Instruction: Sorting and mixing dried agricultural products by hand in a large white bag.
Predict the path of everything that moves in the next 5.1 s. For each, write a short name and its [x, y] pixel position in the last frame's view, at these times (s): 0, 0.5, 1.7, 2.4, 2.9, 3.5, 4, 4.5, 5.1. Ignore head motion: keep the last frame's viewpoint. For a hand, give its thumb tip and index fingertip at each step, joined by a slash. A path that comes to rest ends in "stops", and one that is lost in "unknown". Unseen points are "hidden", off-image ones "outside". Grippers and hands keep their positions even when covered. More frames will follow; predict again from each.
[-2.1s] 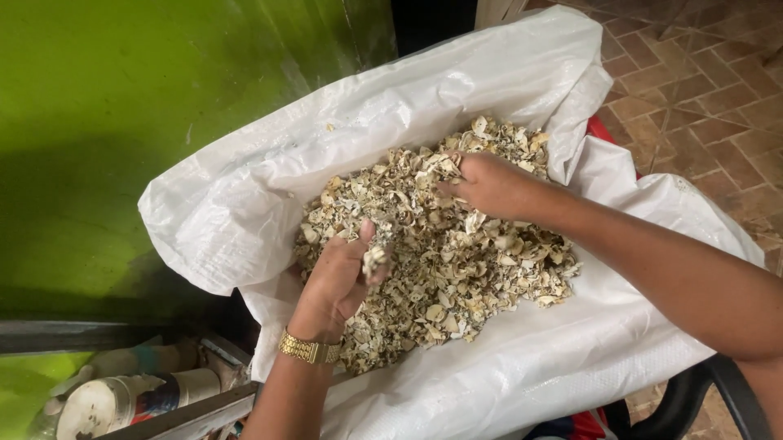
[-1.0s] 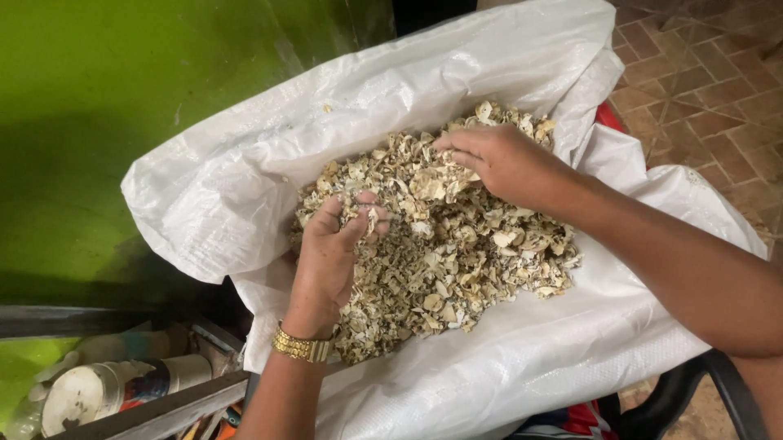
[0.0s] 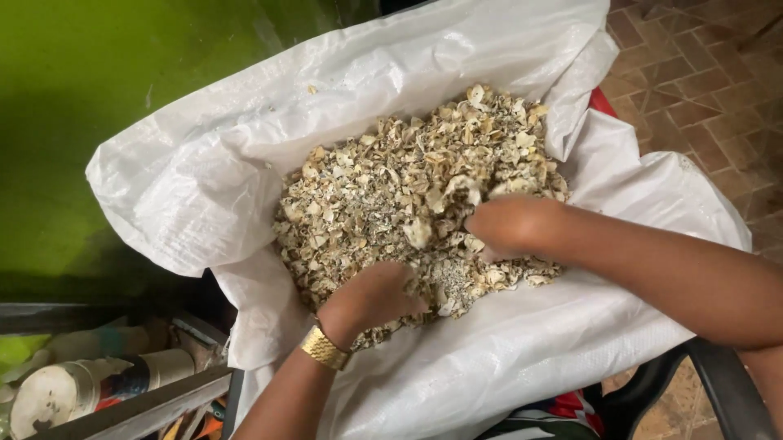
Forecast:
pile of dried beige chips: [414, 210] [415, 212] [416, 215] [425, 218] [426, 221] [425, 219] [430, 219] [425, 219] [423, 220]
left hand: [417, 307]/[408, 306] [452, 327]/[421, 285] [388, 220]/[399, 221] [385, 220]/[392, 225] [390, 210]/[401, 251] [382, 203]/[403, 228] [365, 194]/[419, 216] [393, 180]/[416, 208] [402, 228]/[412, 216]
right hand: [488, 264]/[494, 247] [429, 278]/[440, 267] [432, 207]/[421, 167] [429, 173]/[406, 177] [425, 185]/[418, 188] [424, 191]/[418, 197] [397, 245]/[384, 217] [414, 206]/[428, 224] [421, 192]/[433, 205]

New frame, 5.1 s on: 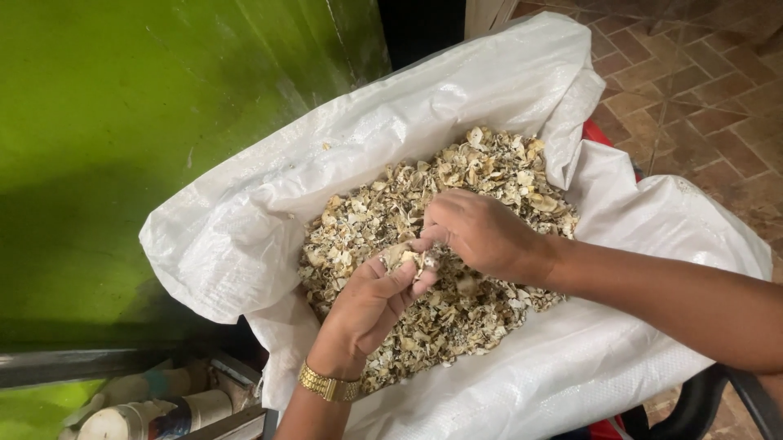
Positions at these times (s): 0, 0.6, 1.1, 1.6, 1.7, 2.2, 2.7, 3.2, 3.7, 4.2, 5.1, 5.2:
left hand: [413, 263]/[422, 251] [405, 256]/[414, 258] [389, 241]/[392, 251] [382, 249]/[385, 234] [392, 252]/[394, 244] [418, 274]/[413, 276] [444, 295]/[439, 305] [398, 315]/[395, 302] [391, 283]/[384, 285] [351, 266]/[354, 269] [393, 329]/[393, 337] [389, 325]/[388, 329]
right hand: [427, 229]/[439, 240] [423, 234]/[430, 244] [447, 309]/[434, 321] [480, 295]/[461, 283] [472, 315]/[455, 295] [457, 329]/[437, 331] [444, 205]/[468, 232] [480, 202]/[457, 198] [484, 200]/[454, 198] [467, 201]/[464, 204] [446, 295]/[425, 257] [452, 295]/[438, 252]

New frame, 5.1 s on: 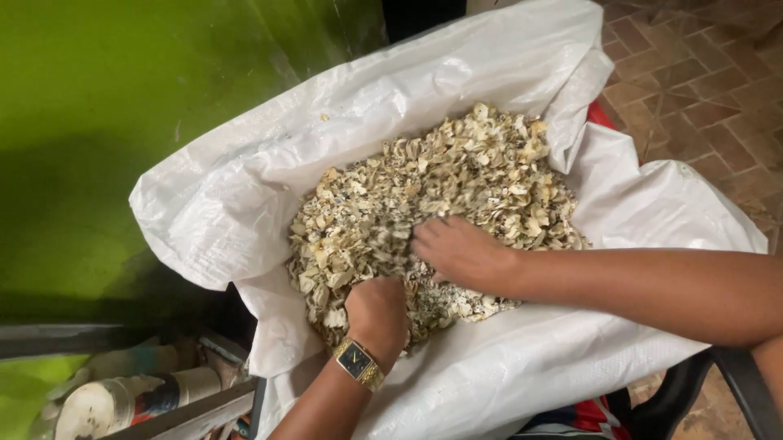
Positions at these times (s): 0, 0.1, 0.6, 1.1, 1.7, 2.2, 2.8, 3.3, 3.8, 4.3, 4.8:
left hand: [385, 311]/[385, 319] [382, 307]/[381, 311] [417, 308]/[387, 261] [423, 306]/[400, 263] [400, 227]/[388, 276] [403, 228]/[361, 249] [396, 208]/[360, 229] [376, 213]/[354, 234] [379, 243]/[366, 215] [385, 236]/[389, 255] [421, 352]/[397, 301]
right hand: [441, 278]/[422, 239] [447, 279]/[434, 236] [446, 294]/[425, 264] [460, 289]/[431, 265] [418, 208]/[419, 209] [412, 237]/[418, 201] [433, 189]/[441, 195] [432, 189]/[433, 211] [432, 215]/[415, 215] [437, 307]/[426, 298] [447, 305]/[445, 271]

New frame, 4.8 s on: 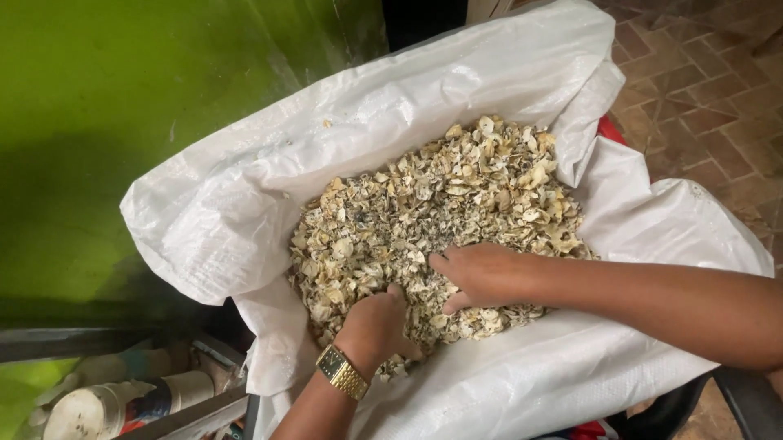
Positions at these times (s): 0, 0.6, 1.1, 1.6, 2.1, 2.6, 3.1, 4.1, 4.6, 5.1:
left hand: [419, 360]/[395, 308] [420, 294]/[401, 270] [393, 264]/[379, 266] [369, 240]/[374, 261] [370, 250]/[348, 230] [350, 237]/[355, 226] [341, 224]/[337, 257] [344, 231]/[339, 211] [351, 234]/[344, 231] [342, 217]/[364, 257]
right hand: [447, 315]/[445, 279] [395, 251]/[414, 228] [403, 249]/[406, 214] [410, 206]/[427, 212] [467, 213]/[426, 215] [449, 219]/[421, 230] [406, 281]/[398, 276] [410, 304]/[393, 266] [421, 296]/[406, 292] [425, 248]/[421, 262]

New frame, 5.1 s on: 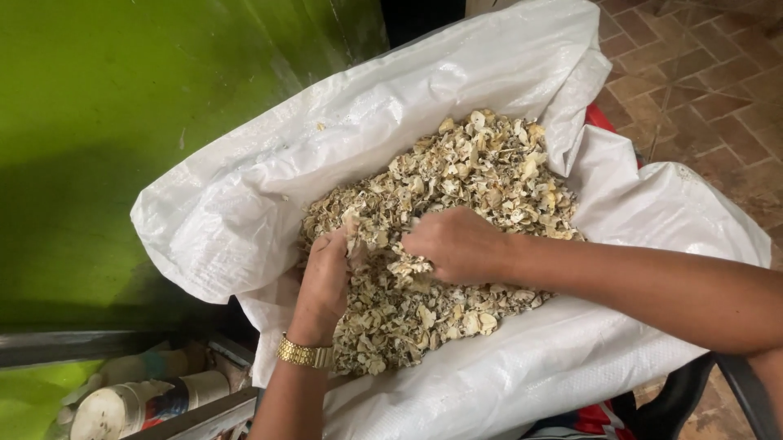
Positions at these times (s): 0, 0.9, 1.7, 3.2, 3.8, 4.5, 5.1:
left hand: [344, 216]/[367, 254] [371, 226]/[401, 266] [355, 222]/[373, 235] [474, 316]/[495, 291] [466, 293]/[472, 278] [436, 260]/[423, 266] [370, 216]/[349, 222]
right hand: [427, 244]/[424, 258] [389, 232]/[395, 248] [407, 188]/[402, 197] [397, 212]/[412, 234] [416, 208]/[375, 183] [416, 207]/[384, 205] [461, 222]/[480, 185]

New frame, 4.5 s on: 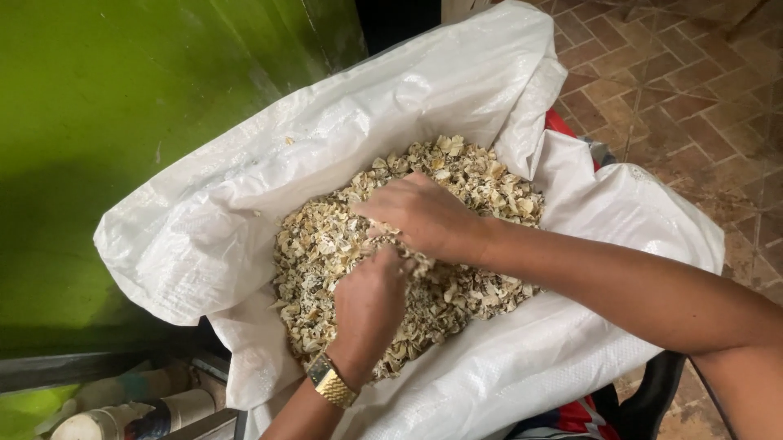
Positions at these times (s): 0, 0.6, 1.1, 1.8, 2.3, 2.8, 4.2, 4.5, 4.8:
left hand: [411, 267]/[399, 273] [338, 227]/[321, 233] [323, 235]/[313, 225] [389, 271]/[354, 198] [350, 272]/[359, 211] [309, 230]/[301, 217] [317, 222]/[331, 273] [434, 267]/[427, 243] [438, 319]/[464, 264]
right hand: [385, 215]/[353, 215] [434, 227]/[451, 190] [427, 262]/[386, 219] [375, 240]/[369, 231] [403, 246]/[380, 215] [403, 236]/[378, 210] [399, 241]/[387, 231] [470, 217]/[502, 217] [440, 252]/[465, 240]

